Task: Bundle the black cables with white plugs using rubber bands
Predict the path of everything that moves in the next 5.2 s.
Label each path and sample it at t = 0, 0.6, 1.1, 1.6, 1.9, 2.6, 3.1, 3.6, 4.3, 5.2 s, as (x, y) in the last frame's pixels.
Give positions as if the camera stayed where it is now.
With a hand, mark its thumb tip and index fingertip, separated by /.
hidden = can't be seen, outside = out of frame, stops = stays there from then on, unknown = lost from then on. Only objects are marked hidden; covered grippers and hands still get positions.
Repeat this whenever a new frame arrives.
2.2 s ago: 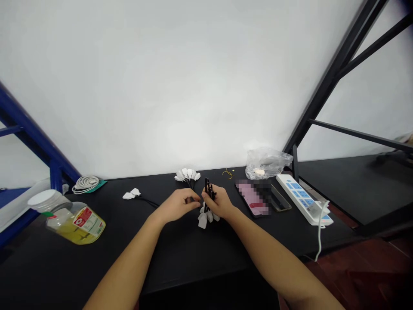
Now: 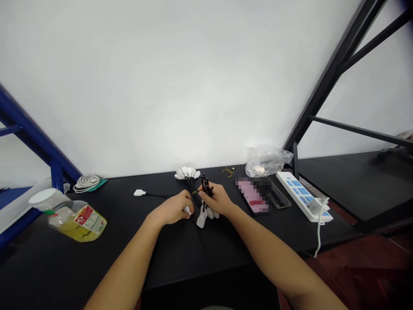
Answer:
bundle of black cables with white plugs: (206, 201) (208, 202) (208, 201) (205, 202) (206, 202) (204, 207) (197, 206) (195, 206) (193, 205) (196, 207)
black cable with white plug: (190, 208) (201, 205) hidden hidden hidden hidden hidden hidden hidden hidden
black cable with white plug: (150, 195) (150, 195) (159, 193) (199, 197) hidden hidden hidden hidden hidden hidden
left hand: (189, 216)/(193, 215) (200, 206)/(200, 203) (159, 193)/(160, 194) (202, 194)/(197, 194) (204, 208)/(200, 184) (213, 211)/(217, 196) (210, 200)/(202, 202) (203, 190)/(198, 200) (204, 193)/(202, 201) (208, 198)/(206, 202)
right hand: (201, 192)/(200, 193) (201, 192)/(202, 192) (202, 190)/(202, 192) (197, 198)/(199, 193) (201, 191)/(201, 192) (194, 203)/(197, 198) (211, 196)/(199, 185) (214, 183)/(216, 177) (204, 182)/(207, 185) (210, 176)/(216, 181)

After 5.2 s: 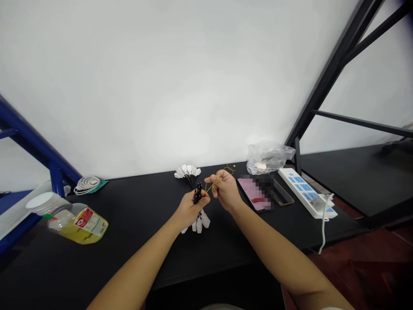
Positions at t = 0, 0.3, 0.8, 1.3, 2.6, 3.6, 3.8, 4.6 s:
yellow rubber band: (208, 189) (205, 190) (201, 195) (199, 194) (210, 183) hidden hidden (202, 184)
left hand: (209, 197)/(207, 201) (211, 199)/(209, 202) (211, 201)/(214, 198) (208, 199)/(208, 194) (206, 197)/(206, 201) (204, 196)/(207, 186) (202, 189)/(204, 194) (200, 187)/(200, 191)
right hand: (210, 175)/(217, 179) (202, 206)/(203, 181) (196, 213)/(198, 179) (197, 206)/(197, 184) (205, 186)/(200, 177) (199, 199)/(197, 183) (199, 198)/(197, 178) (205, 182)/(207, 174)

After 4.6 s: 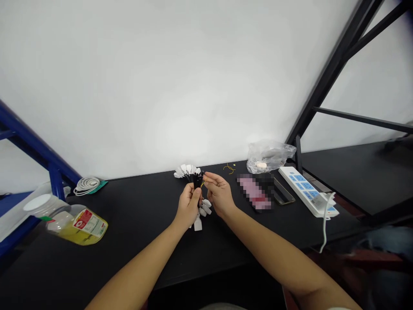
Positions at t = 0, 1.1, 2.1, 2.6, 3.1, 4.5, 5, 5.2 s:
bundle of black cables with white plugs: (199, 201) (197, 206) (201, 203) (200, 204) (192, 210) (185, 207) (169, 183) (158, 175)
yellow rubber band: (202, 183) hidden (204, 189) (206, 187) (209, 185) (188, 194) hidden hidden
left hand: (199, 187)/(200, 191) (207, 195)/(203, 183) (202, 188)/(200, 189) (203, 192)/(204, 192) (206, 196)/(211, 190) (188, 198)/(186, 200) (167, 174)/(167, 173) (160, 176)/(161, 169)
right hand: (205, 182)/(207, 174) (204, 188)/(202, 175) (207, 181)/(206, 176) (211, 177)/(211, 162) (205, 188)/(207, 164) (198, 192)/(199, 193) (197, 196)/(197, 196) (196, 199)/(196, 198)

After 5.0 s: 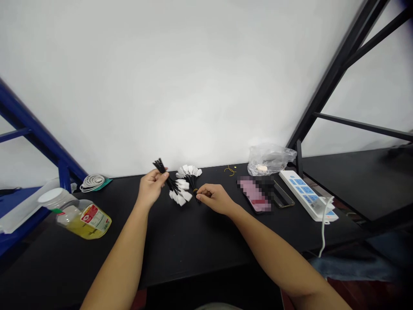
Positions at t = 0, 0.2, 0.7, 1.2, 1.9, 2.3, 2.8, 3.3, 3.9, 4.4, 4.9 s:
bundle of black cables with white plugs: (172, 183) (161, 175) (157, 183) (154, 187) stops
left hand: (169, 174)/(169, 173) (163, 176)/(164, 169) (169, 190)/(165, 193) (170, 186)/(165, 185) (194, 198)/(196, 192) (195, 201)/(198, 201) (195, 200)/(199, 197) (199, 199)/(200, 192) (196, 196)/(200, 187) (195, 196)/(201, 190) (200, 198)/(204, 192)
right hand: (198, 196)/(198, 197) (196, 199)/(196, 198) (196, 208)/(194, 203) (197, 204)/(196, 200) (198, 205)/(196, 190) (199, 206)/(199, 196) (200, 202)/(203, 198) (202, 198)/(201, 192) (198, 195)/(203, 193) (195, 200)/(202, 196) (195, 197)/(206, 198)

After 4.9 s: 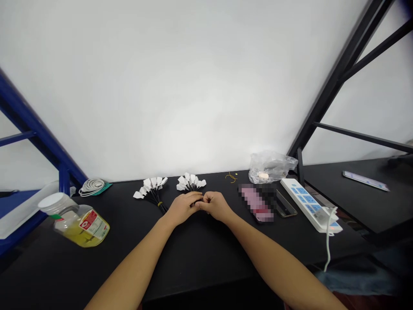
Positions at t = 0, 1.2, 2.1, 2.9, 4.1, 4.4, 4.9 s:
bundle of black cables with white plugs: (154, 194) (154, 194) (154, 194) hidden (194, 213) (194, 209) (189, 209)
yellow rubber band: (160, 204) (160, 204) hidden hidden (200, 199) hidden hidden
left hand: (201, 205)/(204, 199) (203, 208)/(203, 205) (173, 203)/(178, 188) unknown
right hand: (196, 204)/(207, 205) (198, 209)/(205, 208) (217, 197)/(219, 198) (199, 212)/(199, 208) (196, 207)/(192, 209) (196, 208)/(201, 208) (198, 206)/(202, 201)

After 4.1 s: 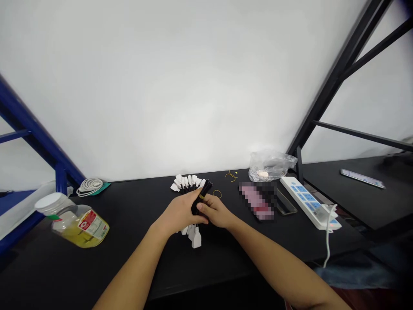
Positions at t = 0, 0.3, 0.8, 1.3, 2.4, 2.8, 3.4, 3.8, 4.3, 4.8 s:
left hand: (206, 216)/(209, 190) (197, 209)/(210, 188) (202, 206)/(200, 208) (204, 206)/(198, 210) (209, 206)/(205, 204) (209, 208)/(206, 207) (209, 204)/(202, 208) (209, 206)/(207, 208) (207, 207)/(202, 211) (205, 203)/(200, 206)
right hand: (199, 205)/(195, 208) (198, 207)/(203, 206) (200, 205)/(204, 200) (198, 205)/(208, 200) (204, 204)/(211, 200) (203, 204)/(212, 200) (203, 202)/(208, 201) (206, 204)/(215, 200) (202, 203)/(217, 200) (202, 202)/(207, 198)

